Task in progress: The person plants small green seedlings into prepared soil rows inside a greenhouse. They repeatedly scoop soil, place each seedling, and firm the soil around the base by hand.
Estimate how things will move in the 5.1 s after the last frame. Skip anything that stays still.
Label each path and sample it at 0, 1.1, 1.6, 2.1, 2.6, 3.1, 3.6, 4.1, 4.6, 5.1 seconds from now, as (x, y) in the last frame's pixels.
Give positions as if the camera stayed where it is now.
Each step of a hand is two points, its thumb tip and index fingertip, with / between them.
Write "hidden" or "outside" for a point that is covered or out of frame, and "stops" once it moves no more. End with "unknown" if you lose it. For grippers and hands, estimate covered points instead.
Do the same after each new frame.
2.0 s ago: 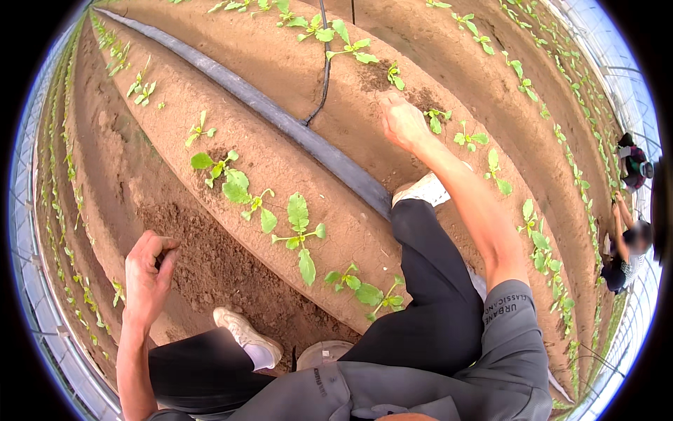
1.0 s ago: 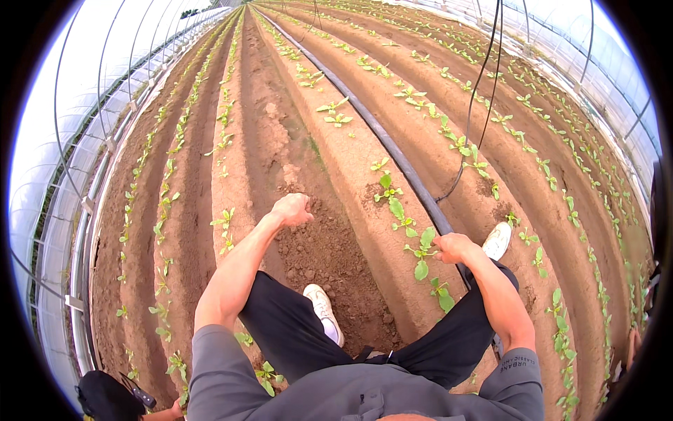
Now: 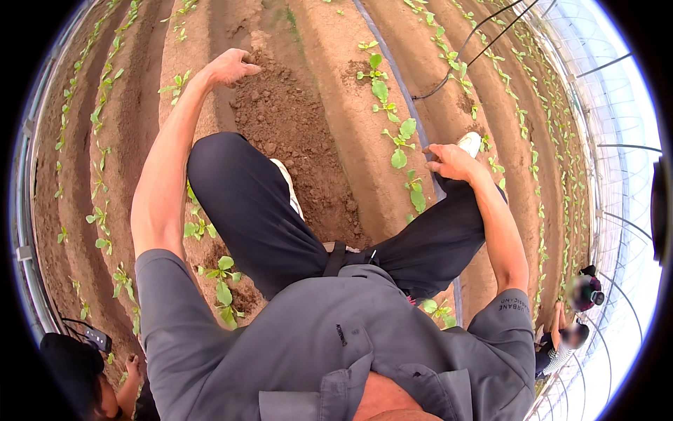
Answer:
left hand: (256, 70)/(250, 64) (263, 51)/(242, 41) (286, 89)/(271, 80) (289, 125)/(268, 111) (266, 133)/(266, 132) (182, 92)/(183, 81) (207, 66)/(207, 60) (223, 57)/(229, 55) (169, 81)/(167, 91) (212, 14)/(210, 21)
right hand: (429, 166)/(430, 155) (404, 153)/(398, 139) (401, 149)/(395, 133) (405, 159)/(397, 142) (411, 144)/(406, 130) (486, 59)/(481, 46) (348, 49)/(344, 42) (360, 130)/(361, 128) (373, 100)/(380, 110) (343, 52)/(349, 60)

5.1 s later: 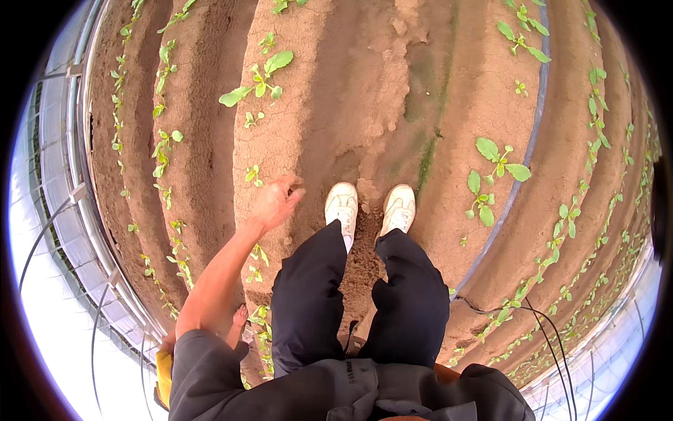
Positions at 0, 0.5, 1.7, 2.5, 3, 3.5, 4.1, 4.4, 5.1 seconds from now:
left hand: (302, 195)/(301, 187) (348, 172)/(352, 168) (249, 98)/(250, 100) (254, 91)/(252, 92) (255, 96)/(252, 96) (260, 97)/(258, 98) (262, 99)/(259, 99) (262, 98)/(261, 99) (236, 83)/(236, 79)
right hand: (406, 312)/(408, 311) (407, 292)/(410, 291) (345, 77)/(358, 53) (371, 83)/(381, 72) (344, 62)/(348, 58) (252, 73)/(247, 69) (257, 79)/(258, 74) (261, 75)/(262, 70) (312, 95)/(313, 90)

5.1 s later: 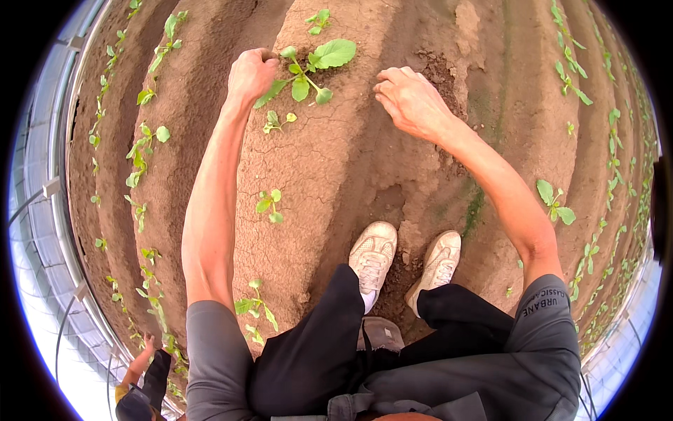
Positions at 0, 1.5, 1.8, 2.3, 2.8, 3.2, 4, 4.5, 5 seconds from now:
left hand: (274, 62)/(273, 59) (292, 74)/(294, 71) (274, 70)/(275, 67) outside outside outside stops
right hand: (384, 98)/(384, 93) (317, 78)/(322, 74) (366, 85)/(366, 70) (433, 73)/(450, 52) (434, 77)/(450, 59) (448, 94)/(451, 83) outside outside outside

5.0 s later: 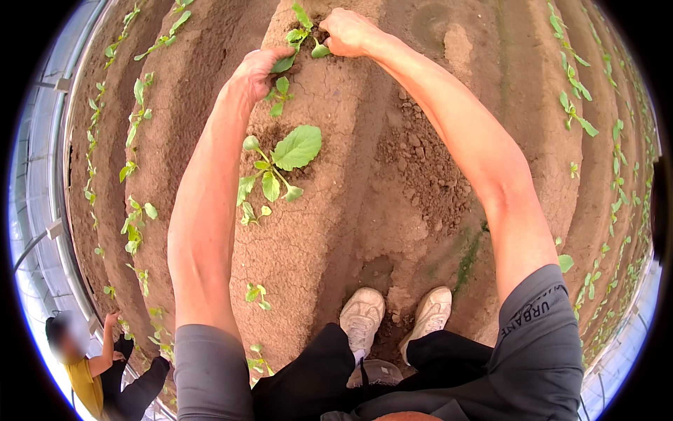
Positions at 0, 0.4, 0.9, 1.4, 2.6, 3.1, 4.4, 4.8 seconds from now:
tiny green seedling: (251, 215) (251, 215) (251, 215) (251, 215) (251, 215) (251, 215) (224, 215) (172, 225)
left hand: (292, 47)/(293, 51) (276, 30)/(274, 31) (295, 25)/(293, 26) (297, 30)/(301, 31) (348, 328)/(346, 308) (239, 227)/(234, 218) (218, 230)/(223, 224) (172, 239)/(176, 233)
right hand: (331, 42)/(327, 26) (320, 34)/(314, 23) (322, 46)/(317, 31) (323, 44)/(320, 30) (490, 254)/(505, 238) (461, 410)/(478, 384) (471, 410)/(486, 383) (475, 409)/(491, 381)

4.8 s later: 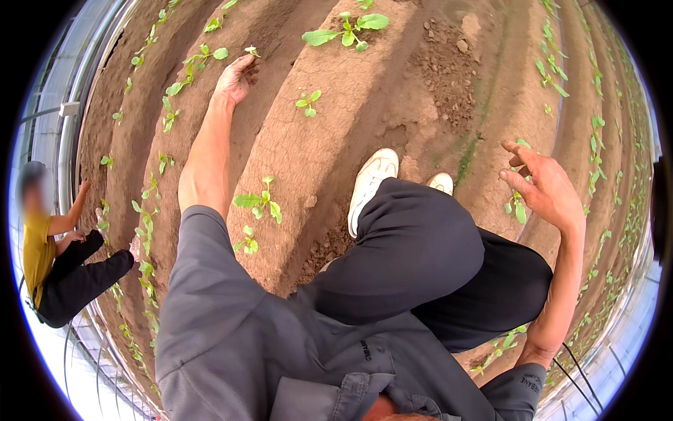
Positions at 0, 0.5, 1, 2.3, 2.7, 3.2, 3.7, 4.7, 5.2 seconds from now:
tiny green seedling: (251, 52) (243, 45) (240, 64) (272, 90) stops
left hand: (251, 54)/(255, 54) (229, 61)/(236, 52) (219, 80)/(219, 71) (246, 116)/(244, 126) (412, 11)/(404, 3) (548, 99)/(549, 90) (556, 120)/(557, 107) (426, 68)/(424, 69) (440, 87)/(435, 84)
right hand: (507, 175)/(509, 148) (508, 178)/(511, 150) (508, 176)/(510, 152) (513, 177)/(515, 153) (514, 176)/(516, 153) (528, 173)/(526, 150) (549, 179)/(552, 151) (483, 172)/(485, 152) (489, 168)/(488, 153)

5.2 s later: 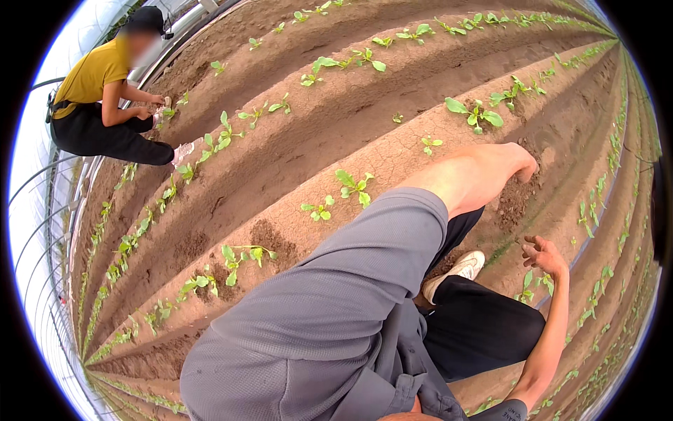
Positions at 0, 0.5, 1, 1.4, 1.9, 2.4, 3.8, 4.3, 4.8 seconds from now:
left hand: (518, 179)/(515, 177) (519, 185)/(516, 176) (509, 184)/(505, 178) (493, 169)/(494, 161) (527, 208)/(526, 205) (536, 201)/(525, 196) (541, 148)/(541, 154) (534, 157)/(529, 155) (546, 198)/(548, 190)
right hand: (525, 247)/(525, 240) (526, 245)/(527, 238) (540, 236)/(546, 237) (535, 237)/(537, 231) (527, 216)/(522, 200) (528, 204)/(530, 194) (536, 162)/(535, 148) (541, 184)/(543, 175) (551, 263)/(556, 255)

